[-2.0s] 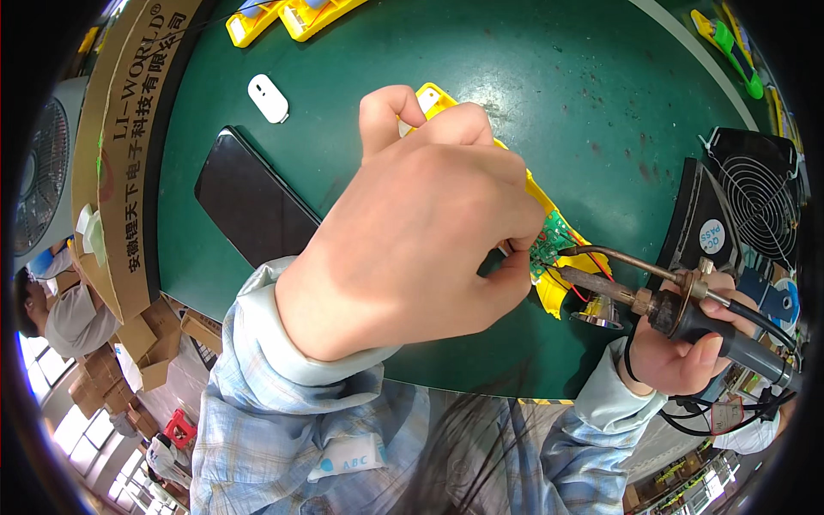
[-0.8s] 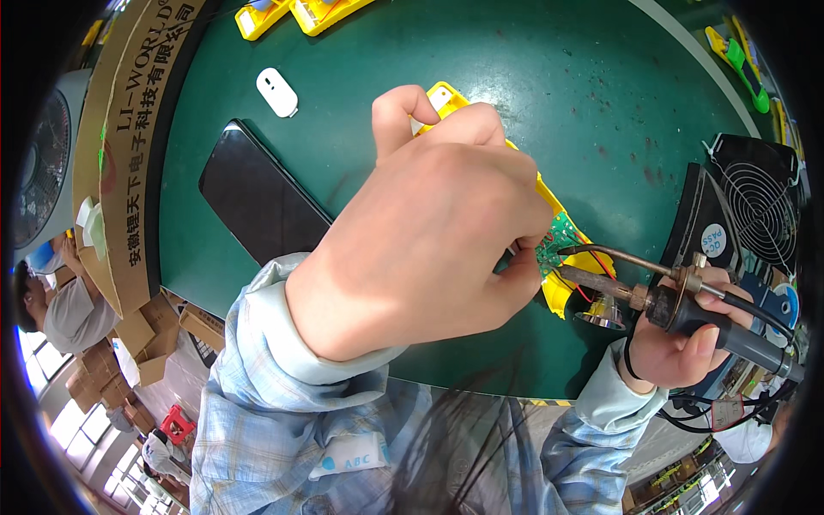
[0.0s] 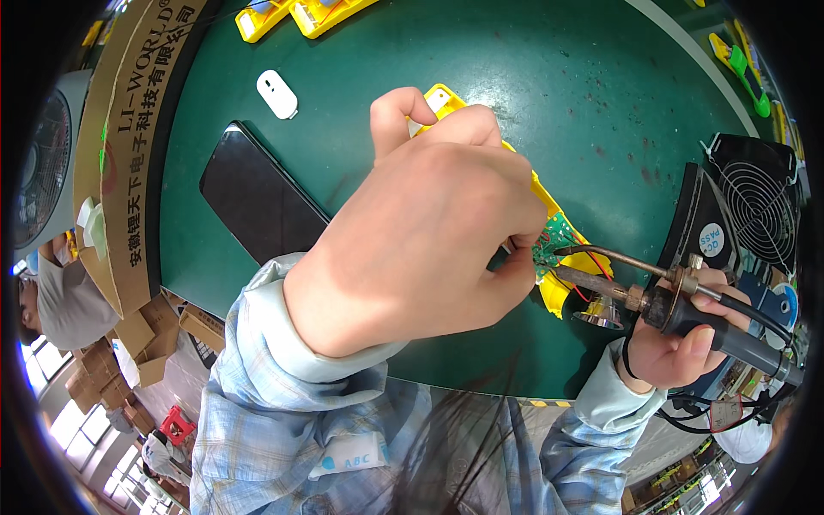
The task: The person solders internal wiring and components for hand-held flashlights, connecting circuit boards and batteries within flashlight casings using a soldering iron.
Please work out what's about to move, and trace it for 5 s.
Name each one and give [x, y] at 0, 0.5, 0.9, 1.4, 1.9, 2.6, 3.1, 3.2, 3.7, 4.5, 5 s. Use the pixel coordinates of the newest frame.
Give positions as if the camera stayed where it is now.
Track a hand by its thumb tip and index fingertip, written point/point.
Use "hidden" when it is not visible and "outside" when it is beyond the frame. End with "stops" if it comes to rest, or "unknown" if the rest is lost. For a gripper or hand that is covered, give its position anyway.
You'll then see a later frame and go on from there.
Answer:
soldering iron with solder feed tube: [676, 313] [674, 319] [669, 323] [670, 320] [671, 323] [672, 327] [677, 332] [673, 329] [704, 312] [718, 290] [717, 327]
yellow flashlight casing with battery and circuit board: [539, 207] [539, 208] [540, 207] [541, 207] [541, 208] [541, 208] [541, 209] [539, 210] [522, 271] stops
green flashlight cover with solar panel: hidden hidden hidden hidden hidden hidden hidden hidden hidden [111, 160] [369, 81]
right hand: [704, 340]/[701, 295] [701, 350]/[701, 302] [694, 362]/[696, 309] [692, 358]/[702, 306] unknown

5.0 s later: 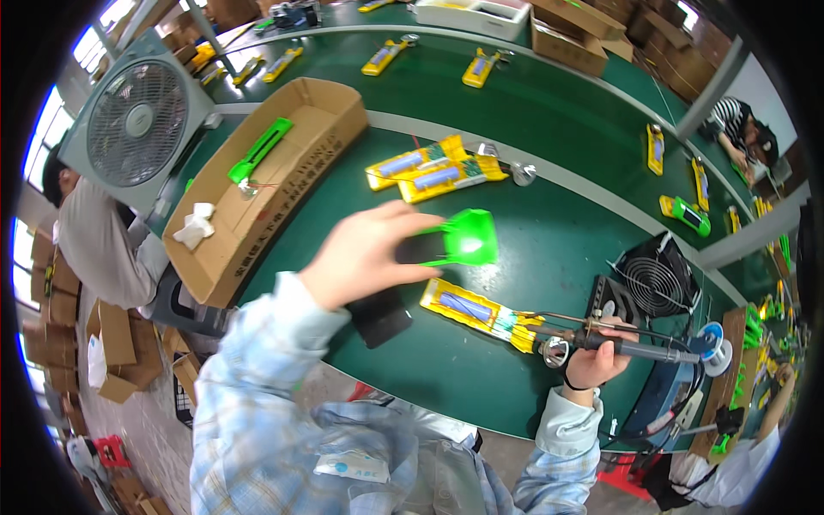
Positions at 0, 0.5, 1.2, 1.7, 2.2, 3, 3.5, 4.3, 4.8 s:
soldering iron with solder feed tube: [608, 342] [620, 347] [610, 339] [612, 332] [597, 324] [583, 321] stops
green flashlight cover with solar panel: [453, 237] [517, 275] [505, 290] [505, 290] [505, 290] [509, 297] stops
left hand: [430, 271]/[436, 224] [515, 306]/[518, 290] [495, 308]/[497, 302] [497, 316]/[500, 311] [500, 316]/[501, 315] [493, 314]/[491, 315] stops
right hand: [605, 345]/[606, 331] [630, 349]/[627, 335] [629, 342]/[621, 332] [634, 332]/[625, 325] [612, 323]/[610, 315] [594, 318]/[599, 312] [587, 320]/[594, 310] [587, 318]/[589, 313] [587, 313]/[592, 306]

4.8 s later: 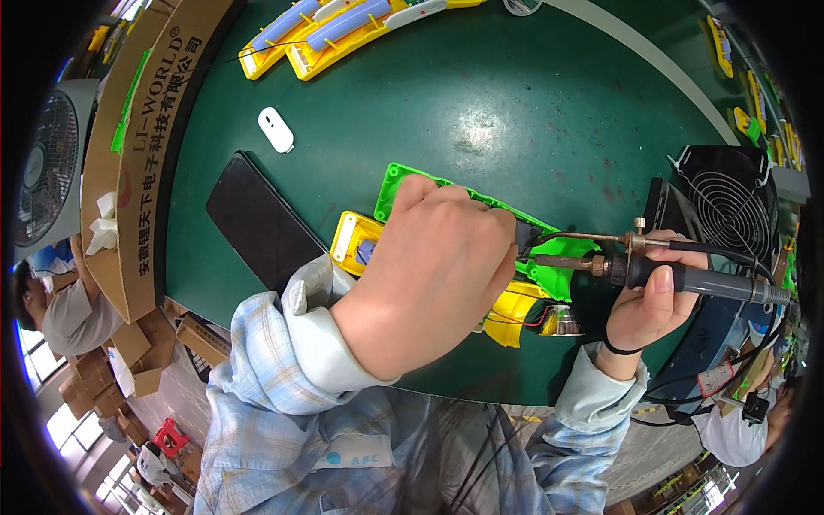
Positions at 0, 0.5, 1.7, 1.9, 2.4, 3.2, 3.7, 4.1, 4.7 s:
soldering iron with solder feed tube: [640, 272] [640, 275] [659, 297] [660, 297] [678, 295] [669, 294] [653, 259] [616, 232] [634, 255]
green flashlight cover with solar panel: [518, 233] [518, 233] [526, 237] [522, 236] [511, 226] [494, 225] [491, 251] stops
left hand: [494, 253]/[486, 249] [495, 252]/[489, 250] [495, 251]/[494, 254] [497, 256]/[496, 250] [500, 299]/[511, 285] [469, 268]/[467, 275] [404, 225]/[399, 220] [397, 213]/[395, 206] [419, 242]/[423, 229]
right hand: [661, 274]/[660, 248] [658, 277]/[661, 251] [680, 308]/[678, 282] [683, 307]/[681, 281] [691, 306]/[691, 279] [684, 306]/[685, 280] [674, 271]/[680, 235] [643, 241]/[649, 206] [664, 266]/[659, 237]

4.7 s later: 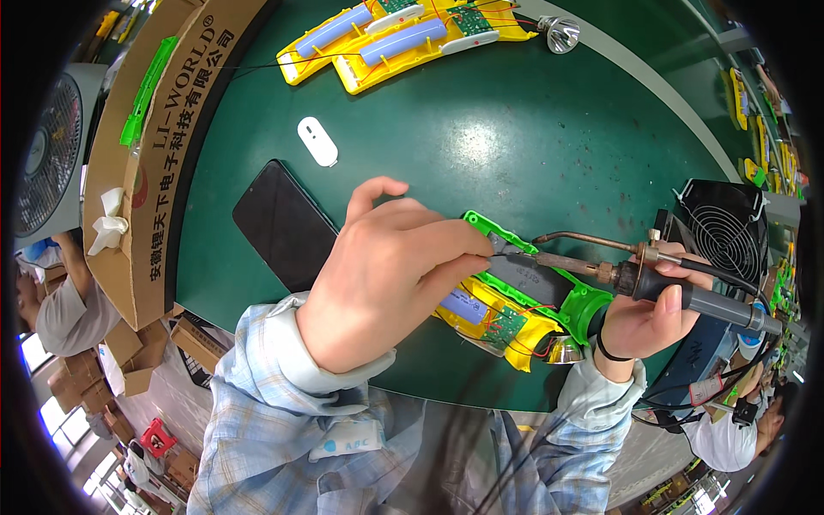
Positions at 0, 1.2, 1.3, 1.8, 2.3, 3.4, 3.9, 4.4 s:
soldering iron with solder feed tube: [648, 282] [610, 280] [609, 279] [601, 273] [601, 270] [647, 279] [696, 264] [696, 218]
yellow flashlight casing with battery and circuit board: [487, 317] [487, 317] [487, 317] [487, 317] [487, 317] [487, 317] [487, 317] [504, 349]
green flashlight cover with solar panel: [530, 276] [530, 276] [530, 276] [530, 276] [530, 276] [530, 276] [549, 298] [559, 320]
left hand: [465, 265]/[472, 253] [444, 258]/[444, 267] [447, 257]/[445, 264] [448, 256]/[446, 263] [450, 255]/[445, 264] [451, 252]/[445, 258] [530, 263]/[531, 230] [512, 295]/[537, 269]
right hand: [673, 292]/[667, 267] [632, 285]/[636, 256] [631, 286]/[627, 261] [619, 278]/[624, 251] [616, 274]/[621, 248] [674, 288]/[667, 261] [692, 248]/[688, 237] [694, 204]/[686, 194]

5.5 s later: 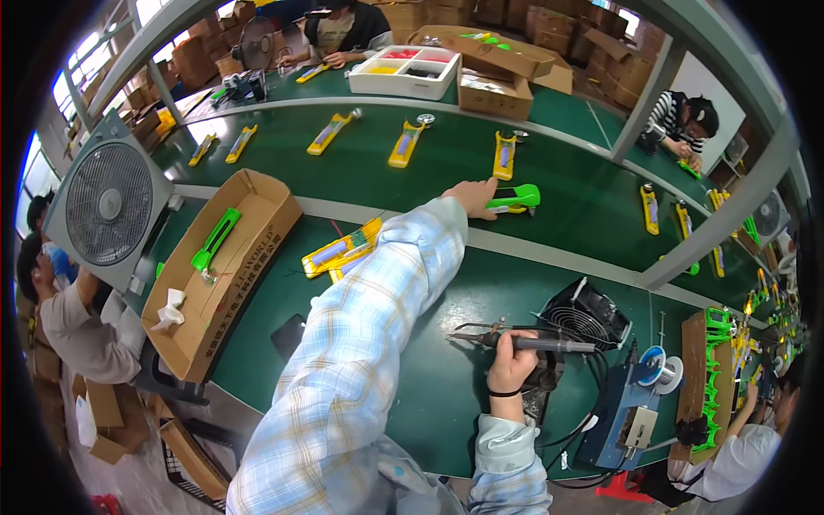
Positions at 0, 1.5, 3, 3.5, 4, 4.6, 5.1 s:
soldering iron with solder feed tube: [512, 341] [534, 365] [488, 377] [486, 377] [487, 382] stops
yellow flashlight casing with battery and circuit board: [350, 265] [415, 363] [422, 370] stops
left hand: [489, 216]/[484, 188] [421, 359]/[414, 334] [412, 382]/[414, 374] unknown
right hand: [503, 334]/[505, 335] [542, 366]/[546, 354] [497, 378]/[501, 371] [492, 377]/[500, 371] [493, 389]/[501, 376] [491, 384]/[498, 374] [493, 391]/[502, 380]

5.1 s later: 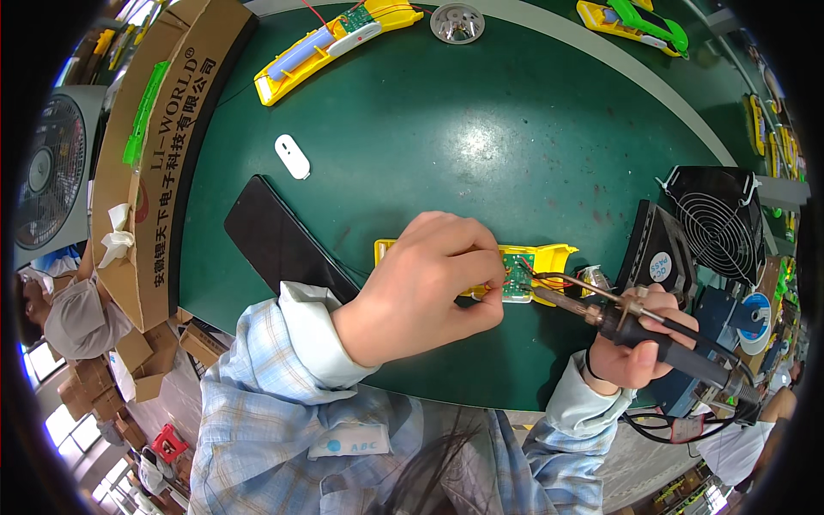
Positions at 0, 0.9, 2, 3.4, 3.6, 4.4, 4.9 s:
soldering iron with solder feed tube: [628, 328] [641, 345] [631, 332] [622, 333] [607, 355] [633, 338] [643, 324]
yellow flashlight casing with battery and circuit board: [503, 272] [477, 266] stops
yellow flashlight casing with battery and circuit board: outside outside outside outside outside outside [411, 79]
left hand: [480, 288]/[487, 281] outside [447, 32]/outside outside outside outside [326, 173]/[326, 98]
right hand: [642, 358]/[646, 323] [627, 360]/[630, 323] [610, 339]/[618, 313] [596, 339]/[606, 312] [568, 348]/[586, 328] [603, 338]/[607, 322] [619, 324]/[631, 304]

